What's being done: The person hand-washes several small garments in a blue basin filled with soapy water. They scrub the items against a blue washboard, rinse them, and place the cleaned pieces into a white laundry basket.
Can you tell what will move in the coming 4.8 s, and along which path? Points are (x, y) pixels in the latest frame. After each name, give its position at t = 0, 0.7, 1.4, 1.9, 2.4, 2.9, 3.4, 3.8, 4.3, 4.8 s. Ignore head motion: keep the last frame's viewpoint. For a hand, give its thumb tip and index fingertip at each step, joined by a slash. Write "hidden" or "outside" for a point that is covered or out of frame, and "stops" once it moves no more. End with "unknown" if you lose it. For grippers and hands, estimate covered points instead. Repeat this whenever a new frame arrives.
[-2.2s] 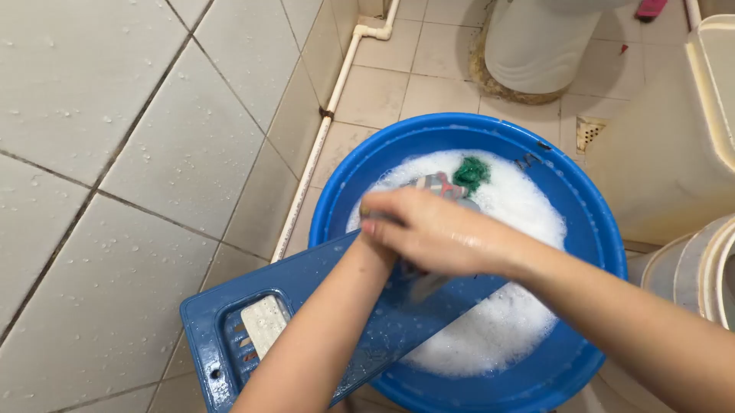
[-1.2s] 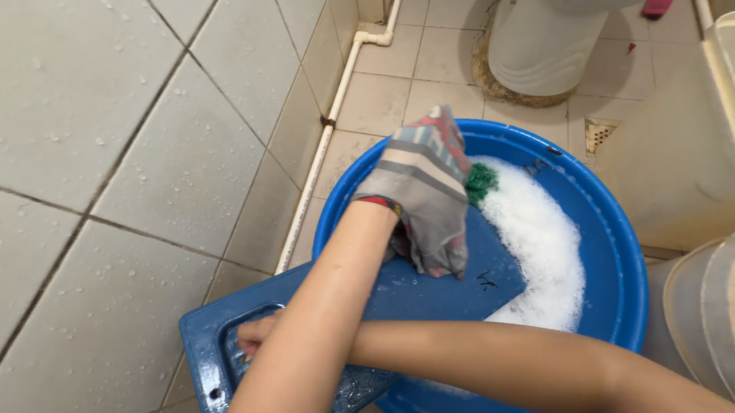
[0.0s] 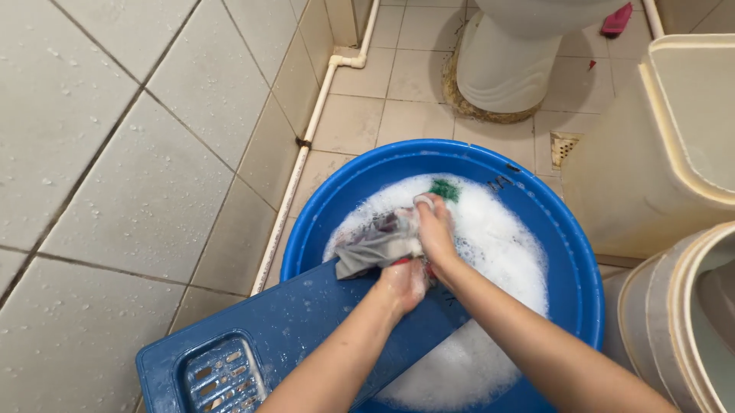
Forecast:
gray patterned garment: (381, 241) (392, 228) (410, 200) (394, 261) (408, 246) (399, 256) (393, 244) (386, 227) (395, 228) (406, 202)
white soap bar: (423, 203) (440, 180) hidden hidden hidden hidden hidden (420, 189) (389, 229) hidden
left hand: (401, 227)/(425, 223) (383, 198)/(420, 197) (373, 147)/(427, 135) (387, 191)/(426, 187) (388, 186)/(429, 184) (396, 193)/(432, 194) (377, 195)/(414, 197) (381, 187)/(417, 192) (374, 181)/(409, 181) (375, 164)/(410, 167)
right hand: (407, 217)/(410, 207) (404, 200)/(412, 190) (421, 204)/(413, 192) (395, 227)/(387, 204) (397, 222)/(384, 206) (436, 221)/(422, 217) (395, 208)/(390, 197) (406, 188)/(404, 180) (401, 221)/(401, 200) (415, 202)/(401, 195)

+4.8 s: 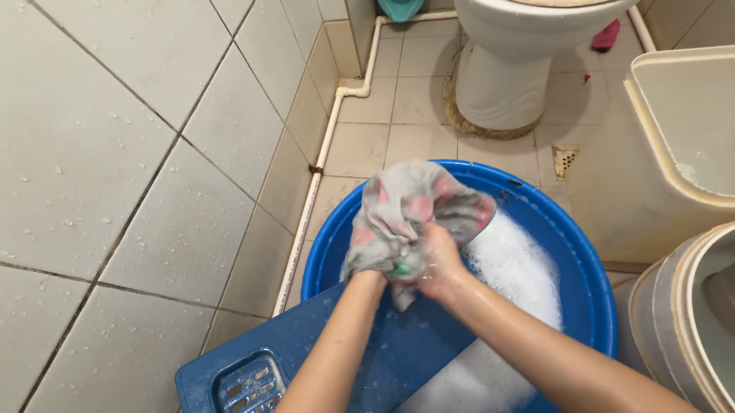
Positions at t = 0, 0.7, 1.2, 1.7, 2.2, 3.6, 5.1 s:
gray patterned garment: (408, 218) (411, 256) (425, 254) (451, 220) (398, 233) (429, 290) (463, 363)
white soap bar: hidden hidden hidden hidden (444, 241) (480, 315) hidden
left hand: (376, 185)/(409, 186) (409, 203)/(440, 208) (438, 235)/(448, 241) (420, 177)/(445, 162) (423, 198)/(436, 191) (424, 243)/(440, 229) (443, 362)/(466, 344)
right hand: (417, 217)/(403, 212) (415, 190)/(422, 184) (448, 208)/(434, 206) (452, 206)/(435, 202) (424, 254)/(427, 238) (465, 294)/(459, 253) (399, 295)/(418, 280)

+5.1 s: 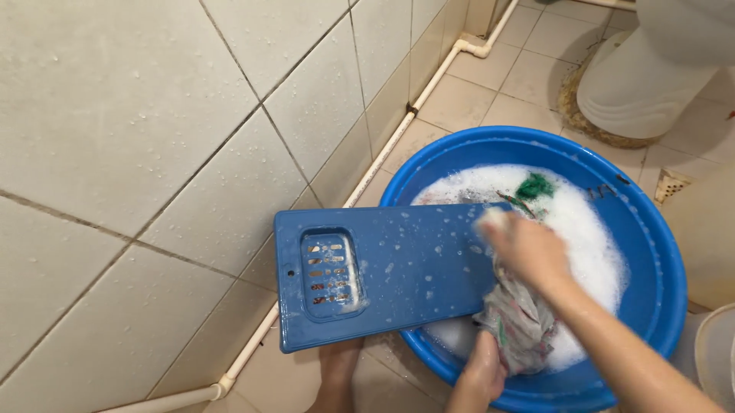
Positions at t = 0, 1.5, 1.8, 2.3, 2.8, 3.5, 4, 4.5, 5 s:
gray patterned garment: (517, 315) (549, 316) (475, 264) (532, 265) (527, 274) (504, 240) (533, 275) (499, 293) (492, 286)
left hand: (493, 311)/(518, 307) (523, 295)/(541, 300) (428, 241)/(457, 234) (486, 254)/(505, 245) (487, 287)/(495, 268) (459, 240)/(476, 220) (500, 253)/(536, 254) (499, 253)/(524, 251) (493, 242)/(511, 243)
right hand: (486, 233)/(503, 230) (503, 220)/(507, 217) (512, 294)/(506, 277) (559, 208)/(567, 237) (566, 205)/(564, 231) (587, 187)/(578, 212) (537, 204)/(525, 186) (491, 244)/(494, 241) (498, 278)/(500, 270)

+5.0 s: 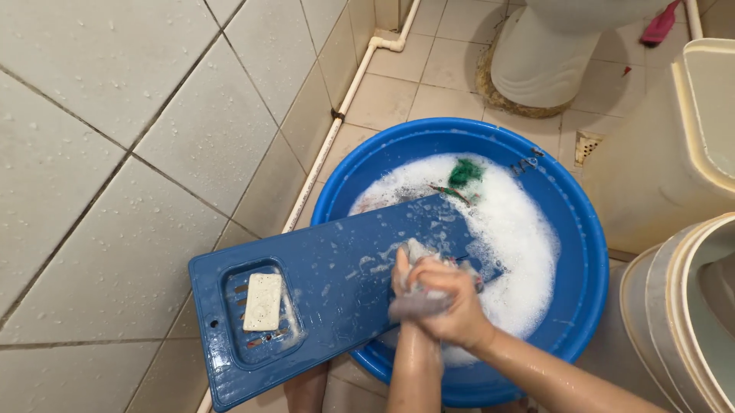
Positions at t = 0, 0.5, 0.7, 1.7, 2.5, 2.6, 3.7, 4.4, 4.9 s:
gray patterned garment: (423, 293) (425, 230) (431, 267) (396, 247) (419, 259) (440, 287) (481, 306) (473, 320) (490, 311)
left hand: (418, 246)/(436, 244) (361, 263)/(367, 230) (375, 252)/(407, 239) (378, 234)/(404, 219) (386, 249)/(404, 236) (425, 258)/(444, 249) (446, 297)/(461, 287) (451, 322)/(464, 307) (465, 322)/(457, 315)
right hand: (424, 285)/(424, 276) (529, 161)/(516, 167) (504, 189)/(502, 161) (423, 260)/(433, 247) (437, 308)/(436, 273) (430, 295)/(428, 272) (474, 323)/(496, 307) (471, 331)/(468, 316) (513, 314)/(512, 289)

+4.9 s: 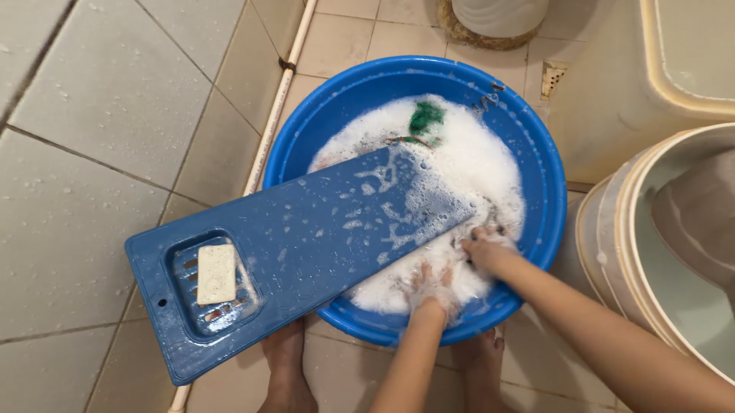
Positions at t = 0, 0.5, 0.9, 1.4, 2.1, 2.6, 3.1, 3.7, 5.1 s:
gray patterned garment: (449, 261) (467, 248) (472, 215) (464, 189) (141, 301) hidden hidden hidden hidden
left hand: (426, 274)/(419, 267) (443, 272)/(440, 240) (461, 265)/(447, 214) (445, 178)/(450, 170) outside/(118, 257) unknown
right hand: (470, 262)/(470, 238) (475, 240)/(458, 226) (489, 191)/(458, 183) (465, 188)/(468, 176) (120, 280)/(156, 219) unknown

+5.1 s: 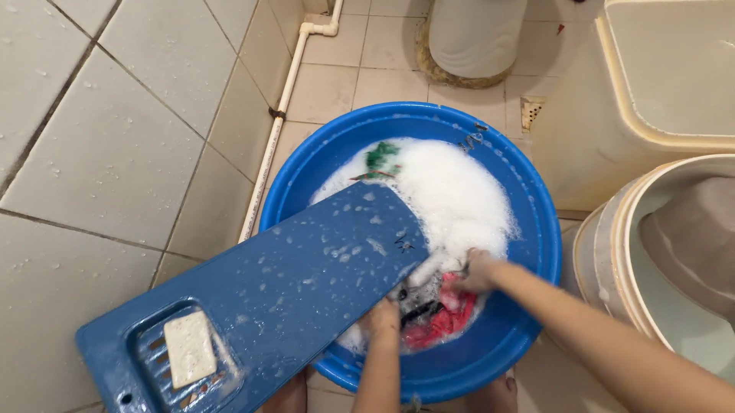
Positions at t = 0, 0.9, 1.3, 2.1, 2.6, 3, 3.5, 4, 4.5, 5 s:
black garment: hidden hidden (461, 285) (456, 262) (442, 278) (438, 289) (430, 291) (441, 278) (442, 273) (430, 297)
red garment with black trim: (442, 315) (476, 209) stops
left hand: (395, 296)/(379, 286) (409, 292)/(399, 269) (433, 288)/(416, 273) (454, 272)/(447, 270) (391, 296)/(407, 285) (420, 298)/(412, 288) (433, 301)/(409, 282) (422, 283)/(431, 273) (431, 279)/(437, 275) (410, 290)/(397, 286)
right hand: (451, 285)/(475, 263) (467, 302)/(468, 280) (474, 249)/(448, 243) (451, 257)/(451, 265) (475, 246)/(482, 229) (466, 258)/(472, 240) (447, 287)/(456, 282) (447, 244)/(441, 253) (452, 266)/(434, 257) (436, 286)/(431, 283)

